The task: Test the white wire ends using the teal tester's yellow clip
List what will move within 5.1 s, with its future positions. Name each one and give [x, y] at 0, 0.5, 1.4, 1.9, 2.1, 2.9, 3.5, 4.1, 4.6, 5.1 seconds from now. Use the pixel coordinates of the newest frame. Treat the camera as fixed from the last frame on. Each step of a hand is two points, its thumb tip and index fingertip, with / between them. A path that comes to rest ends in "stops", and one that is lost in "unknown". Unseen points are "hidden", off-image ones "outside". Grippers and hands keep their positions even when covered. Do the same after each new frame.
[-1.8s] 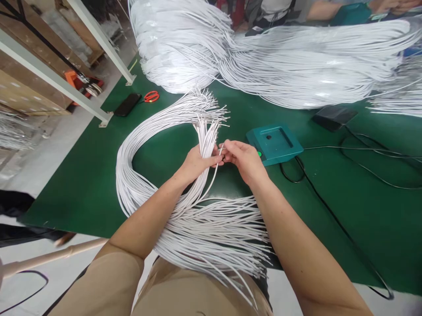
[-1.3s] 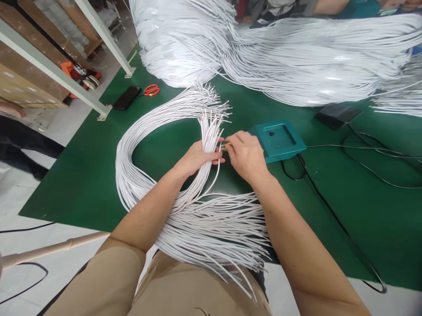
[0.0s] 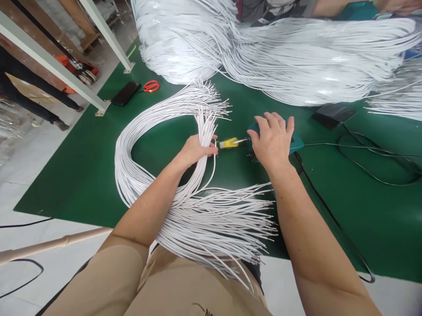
looped bundle of white wires: [206, 136] [209, 136] [213, 141] [217, 142] [216, 142] [215, 142] [212, 140] [214, 142] [213, 141] [209, 138]
left hand: [217, 151]/[218, 140] [223, 146]/[221, 139] [229, 153]/[222, 146] [234, 154]/[227, 149] [233, 154]/[225, 148] [233, 152]/[231, 137] [228, 150]/[225, 140] [228, 153]/[226, 144] [227, 151]/[225, 142] [221, 149]/[220, 140]
right hand: [250, 130]/[251, 120] [212, 177]/[216, 184] [229, 142]/[228, 143] [234, 138]/[230, 143] [233, 137]/[232, 148] [233, 141]/[236, 150] [230, 145]/[228, 151] [227, 141]/[230, 149] [230, 146]/[226, 152] [237, 144]/[232, 141]

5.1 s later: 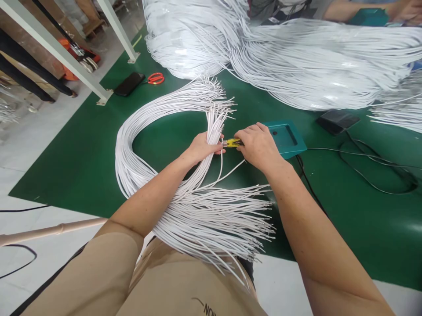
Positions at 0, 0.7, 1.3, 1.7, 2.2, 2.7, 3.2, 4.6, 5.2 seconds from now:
yellow tester clip: [231, 142] [231, 143] [236, 142] [242, 140] stops
single white wire: [221, 169] [222, 169] [221, 167] [224, 150] [222, 173] [225, 170] [218, 168] stops
left hand: [225, 147]/[224, 137] [224, 150]/[223, 142] [226, 146]/[224, 135] [229, 145]/[226, 133] [230, 146]/[225, 133] [233, 150]/[228, 138] [233, 152]/[228, 142] [237, 150]/[228, 144] [236, 149]/[231, 137]
right hand: [241, 143]/[236, 140] [242, 138]/[239, 130] [243, 141]/[239, 135] [214, 172]/[215, 175] [222, 158]/[219, 162] [234, 141]/[231, 144] [233, 147]/[234, 149] [242, 135]/[237, 139] [237, 139]/[233, 142]

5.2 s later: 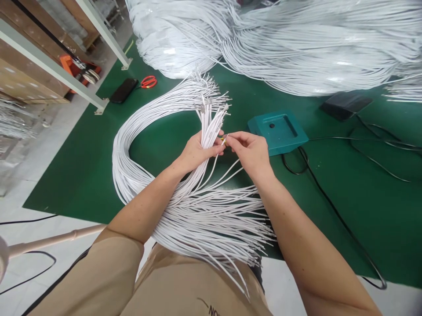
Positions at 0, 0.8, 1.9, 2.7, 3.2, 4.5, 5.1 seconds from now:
left hand: [227, 147]/[222, 135] [221, 147]/[219, 134] [218, 150]/[215, 140] [219, 147]/[218, 137] [226, 151]/[221, 148] [228, 150]/[220, 147] [230, 149]/[221, 144]
right hand: [228, 137]/[225, 140] [237, 137]/[234, 141] [250, 128]/[251, 114] [211, 179]/[215, 185] [226, 134]/[231, 137] [229, 134]/[230, 140] [235, 128]/[229, 140]

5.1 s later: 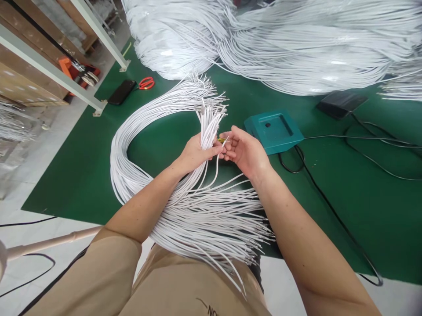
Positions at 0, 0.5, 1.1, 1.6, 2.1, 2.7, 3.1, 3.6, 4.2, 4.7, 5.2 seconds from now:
single white wire: [217, 169] [216, 169] [216, 168] [215, 168] [215, 168] [216, 169] [216, 168] [215, 167] [214, 167] [213, 166] [213, 152]
left hand: [226, 148]/[218, 144] [222, 147]/[215, 141] [224, 146]/[214, 141] [223, 146]/[214, 140] [223, 145]/[214, 139] [223, 146]/[215, 140] [222, 147]/[223, 134] [218, 148]/[216, 136] [215, 149]/[213, 138] [213, 148]/[211, 137] [215, 145]/[212, 131]
right hand: [230, 127]/[225, 139] [227, 129]/[223, 136] [224, 137]/[221, 136] [227, 133]/[223, 136] [222, 138]/[222, 140] [222, 138]/[224, 139] [225, 139]/[222, 145] [233, 137]/[230, 137] [233, 135]/[229, 138] [243, 129]/[244, 114] [210, 175]/[213, 178]

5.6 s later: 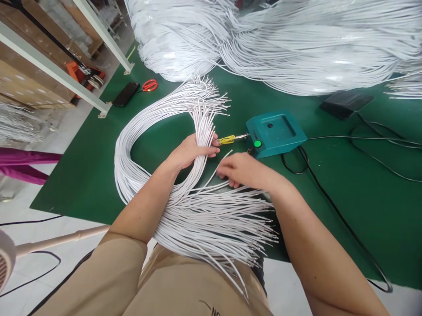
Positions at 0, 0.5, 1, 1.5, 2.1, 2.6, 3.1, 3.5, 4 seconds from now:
left hand: [218, 150]/[216, 138] [221, 154]/[221, 145] [224, 157]/[218, 148] [226, 152]/[220, 148] [226, 150]/[221, 148] [227, 151]/[221, 149] [226, 148]/[223, 132] [227, 149]/[227, 139] [224, 145]/[222, 137]
right hand: [219, 172]/[223, 180] [229, 156]/[229, 152] [229, 137]/[227, 139] [222, 140]/[226, 143] [228, 132]/[228, 145] [229, 133]/[235, 151] [224, 139]/[224, 141] [229, 141]/[226, 147] [227, 138]/[226, 144]

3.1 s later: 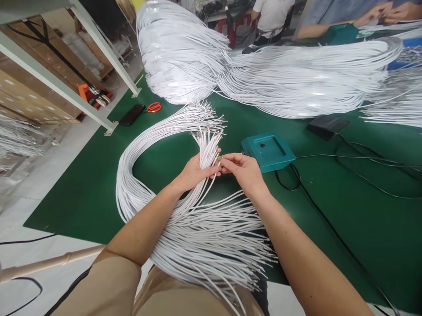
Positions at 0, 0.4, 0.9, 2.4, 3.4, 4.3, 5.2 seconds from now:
left hand: [222, 167]/[219, 152] [222, 168]/[223, 158] [220, 164]/[219, 156] [214, 167]/[212, 160] [221, 171]/[223, 164] [226, 166]/[220, 162] [231, 170]/[225, 167]
right hand: [220, 159]/[220, 160] [225, 160]/[222, 166] [223, 158]/[222, 162] [240, 149]/[242, 137] [217, 207]/[218, 208] [227, 158]/[227, 165] [232, 152]/[228, 164]

